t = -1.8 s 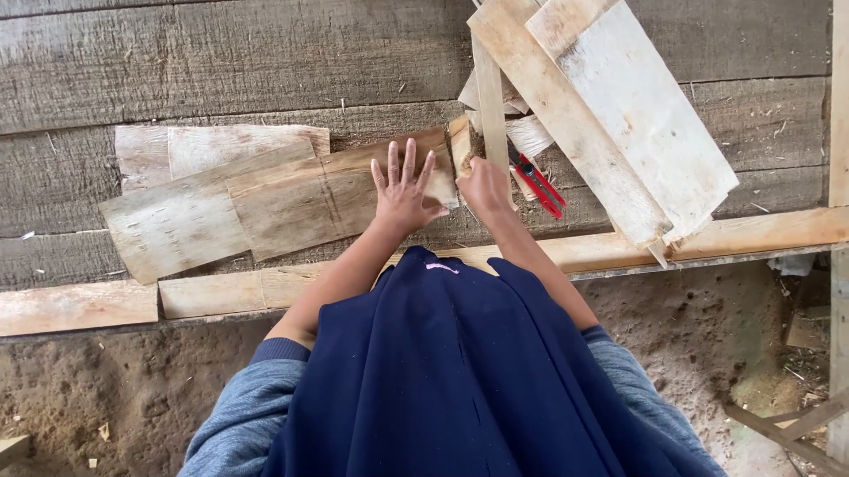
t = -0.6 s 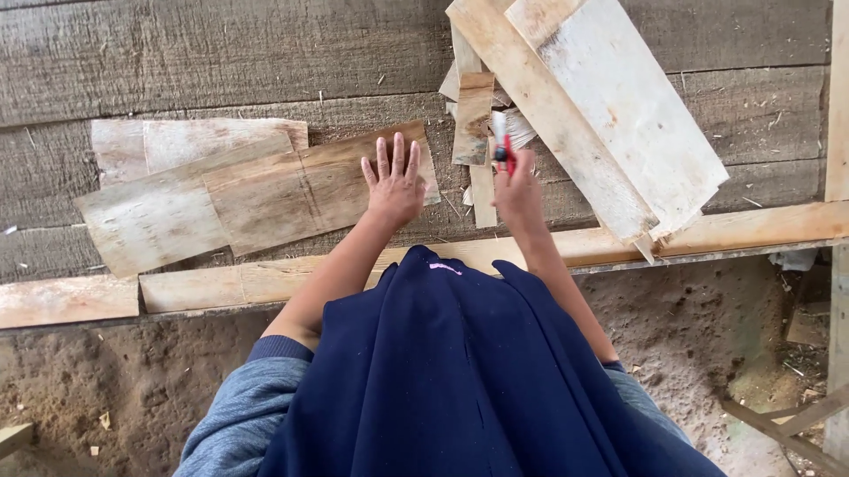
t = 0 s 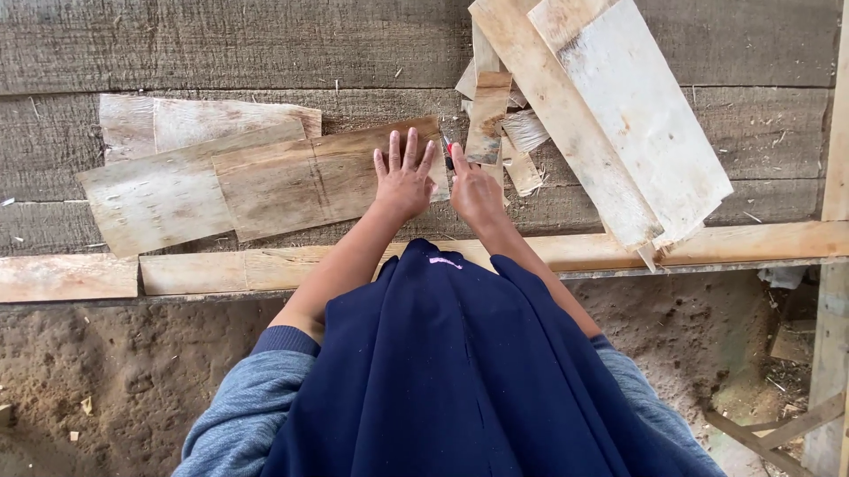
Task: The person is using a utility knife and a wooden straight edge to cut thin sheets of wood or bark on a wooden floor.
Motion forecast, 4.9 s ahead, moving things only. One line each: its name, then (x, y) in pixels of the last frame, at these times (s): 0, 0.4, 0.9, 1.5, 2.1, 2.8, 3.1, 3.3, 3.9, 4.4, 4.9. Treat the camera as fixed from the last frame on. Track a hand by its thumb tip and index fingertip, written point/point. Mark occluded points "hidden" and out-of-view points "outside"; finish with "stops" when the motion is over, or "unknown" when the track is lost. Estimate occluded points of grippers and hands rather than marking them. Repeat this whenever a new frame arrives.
red utility knife: (450, 155) (462, 194) (494, 147) (499, 166) (515, 154) (432, 137) (406, 141) (411, 138) (422, 140) (531, 156) (607, 149)
brown knotted veneer sheet: (329, 179) (331, 174) (343, 176) (389, 80) (357, 160) (313, 144) (295, 151) (284, 157) (255, 147) (161, 165) (161, 165)
pale whitish veneer sheet: (634, 109) (634, 109) (634, 109) (634, 109) (634, 109) (634, 109) (634, 109) (634, 109) (634, 109) (634, 109) (750, 109)
left hand: (433, 186)/(431, 144) (425, 175)/(431, 139) (431, 150)/(444, 131) (380, 103)/(323, 68) (353, 103)/(355, 117) (368, 213)/(360, 150) (344, 199)/(342, 141) (349, 214)/(339, 151) (359, 194)/(367, 140) (487, 181)/(510, 143) (577, 174)/(586, 149)
right hand: (460, 176)/(458, 142) (469, 218)/(467, 190) (474, 167)/(486, 161) (473, 180)/(485, 170) (489, 161)/(508, 156) (416, 165)/(428, 157) (393, 168)/(402, 158) (391, 167)/(402, 162) (402, 169)/(416, 162) (510, 164)/(525, 164) (598, 166)/(618, 161)

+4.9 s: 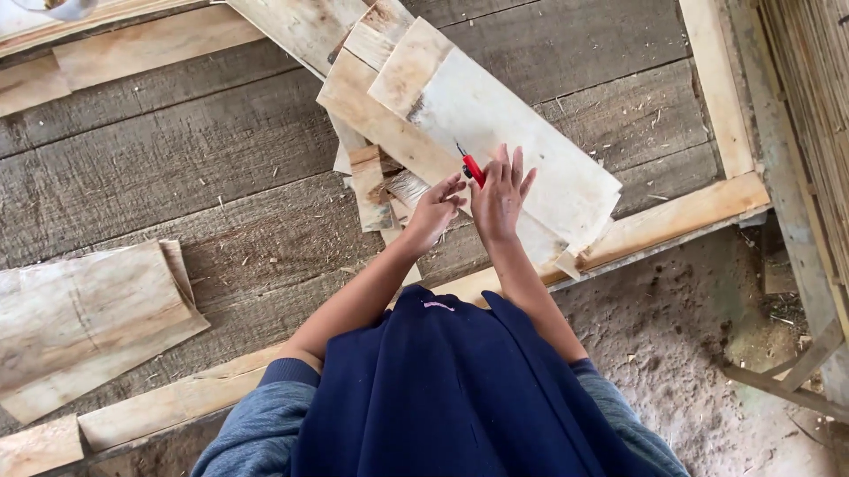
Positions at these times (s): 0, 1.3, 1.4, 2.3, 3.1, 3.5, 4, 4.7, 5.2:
red utility knife: (472, 168) (410, 223) (393, 224) (401, 209) (347, 258) (342, 273) (331, 274) (376, 203) (348, 208)
narrow wooden straight edge: (371, 192) (371, 192) (371, 192) (360, 162) (299, 222) (299, 220) (300, 218) (303, 228) (308, 229)
pale whitish veneer sheet: (496, 135) (175, 353) (161, 357) (173, 305) (170, 314) (176, 314) (181, 309) (174, 310) (172, 313)
left hand: (456, 199)/(457, 172) (240, 230)/(259, 211) (239, 228)/(259, 226) (301, 267)/(293, 226) (316, 258)/(295, 224) (328, 267)/(297, 224) (326, 271)/(297, 224) stops
right hand: (472, 186)/(484, 177) (384, 228)/(396, 228) (373, 242)/(381, 229) (410, 220)/(406, 217) (345, 279)/(354, 268) (344, 293)/(350, 278) (340, 294)/(343, 280) (359, 226)/(373, 222) (347, 229)/(355, 218)

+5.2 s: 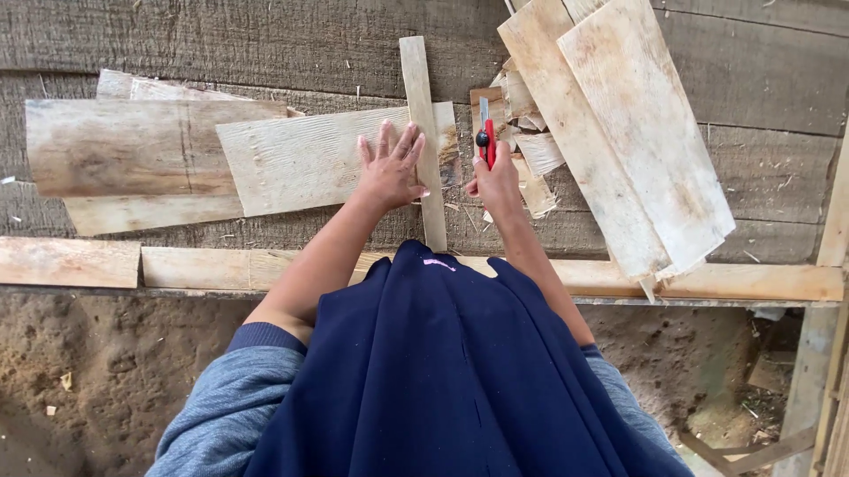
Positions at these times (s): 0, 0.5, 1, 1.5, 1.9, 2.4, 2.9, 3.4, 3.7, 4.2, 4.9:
red utility knife: (487, 139) (473, 132) (458, 130) (435, 132) (440, 158) (449, 214) (438, 133) (436, 134) (435, 137) (444, 179) (453, 176)
right hand: (479, 158)/(486, 152) (472, 153)/(476, 133) (465, 151)/(469, 113) (444, 157)/(443, 120) (451, 191)/(449, 149) (461, 250)/(457, 210) (445, 159)/(444, 118) (445, 156)/(441, 120) (446, 164)/(442, 123) (460, 210)/(452, 170) (468, 203)/(466, 170)

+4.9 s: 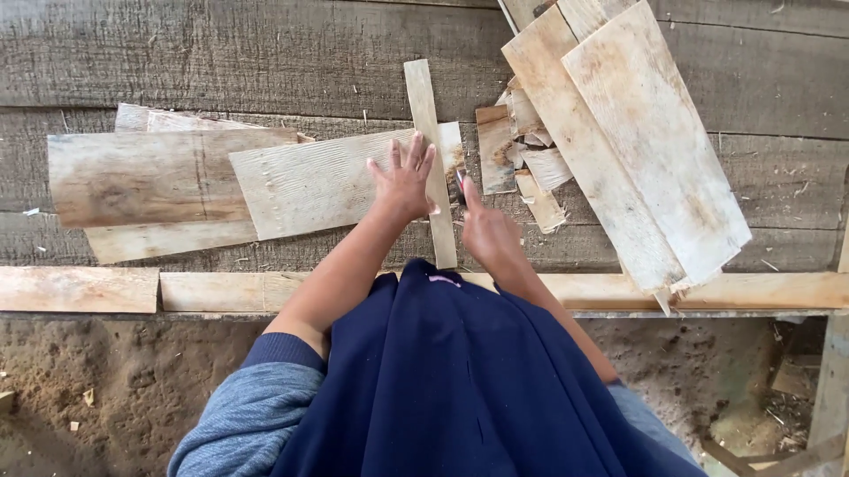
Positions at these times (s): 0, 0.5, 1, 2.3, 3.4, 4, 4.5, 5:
red utility knife: (462, 187) (443, 150) (453, 212) (442, 151) (450, 156) (445, 153) (476, 209) (505, 198)
left hand: (434, 211)/(431, 150) (433, 209)/(431, 149) (436, 210)/(433, 148) (435, 210)/(433, 151) (433, 206)/(431, 146) (436, 211)/(432, 149) (436, 204)/(432, 141) (417, 152)/(406, 116)
right hand: (477, 214)/(474, 180) (456, 173)/(452, 135) (466, 243)/(461, 203) (461, 176)/(454, 136) (461, 179)/(458, 137) (455, 177)/(450, 136) (485, 226)/(485, 191) (434, 227)/(446, 184)

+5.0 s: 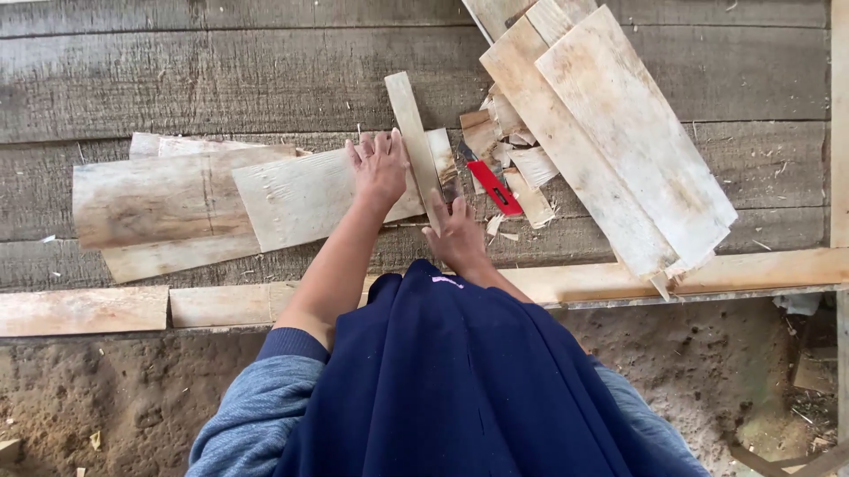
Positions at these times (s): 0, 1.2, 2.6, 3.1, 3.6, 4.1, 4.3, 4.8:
red utility knife: (492, 184) (492, 184) (492, 184) (469, 191) (477, 199) (486, 209) (491, 195) (503, 160)
narrow wooden straight edge: (421, 159) (483, 135) stops
pale whitish veneer sheet: (346, 191) (346, 196) (329, 205) (361, 138) (439, 144) (383, 187) (363, 185) (359, 188)
small white and brown veneer offcut: hidden (484, 218) (504, 164) stops
left hand: (406, 164)/(393, 133) (446, 158)/(428, 163) (421, 149)/(409, 157) (467, 199)/(447, 203) (485, 239)/(480, 232) (396, 140)/(385, 146) (381, 133)/(368, 142) (385, 147)/(374, 145)
right hand: (425, 232)/(433, 189) (459, 163)/(469, 168) (486, 185)/(501, 191) (478, 208)/(477, 193) (469, 173)/(472, 162) (417, 237)/(412, 225) (469, 194)/(477, 174) (485, 180)/(511, 163)

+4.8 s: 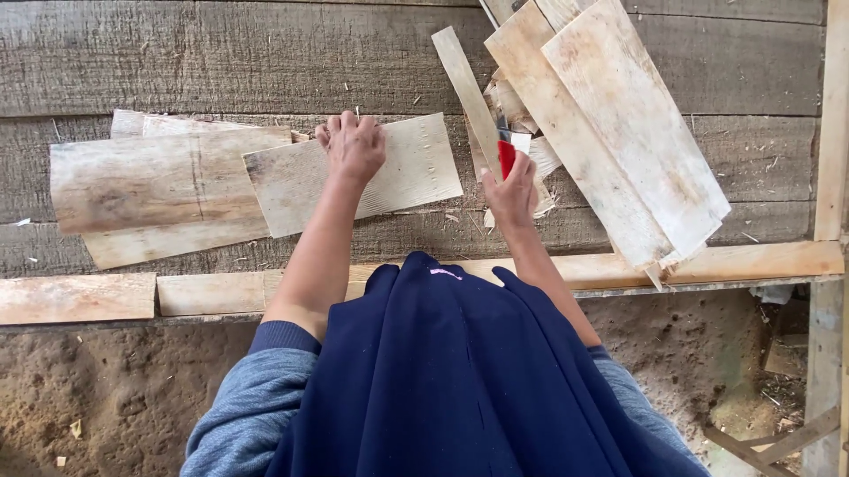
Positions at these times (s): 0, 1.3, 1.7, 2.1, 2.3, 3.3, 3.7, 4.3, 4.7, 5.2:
red utility knife: (505, 151) (434, 199) (434, 201) (450, 195) (501, 171) (467, 191) (453, 190) (453, 190) (473, 175) (452, 149)
narrow wooden straight edge: (479, 119) (430, 151) stops
left hand: (381, 134)/(369, 131) (406, 185)/(420, 149) (407, 184)/(419, 149) (414, 180)/(421, 150) (425, 186)/(420, 146) (425, 193)/(417, 148) stops
right hand: (483, 170)/(510, 153) (432, 218)/(446, 180) (430, 220)/(445, 181) (439, 206)/(453, 175) (485, 182)/(499, 163) (455, 208)/(465, 201) (448, 211)/(456, 192) (449, 209)/(457, 191) (455, 196)/(467, 184) (455, 165)/(457, 149)

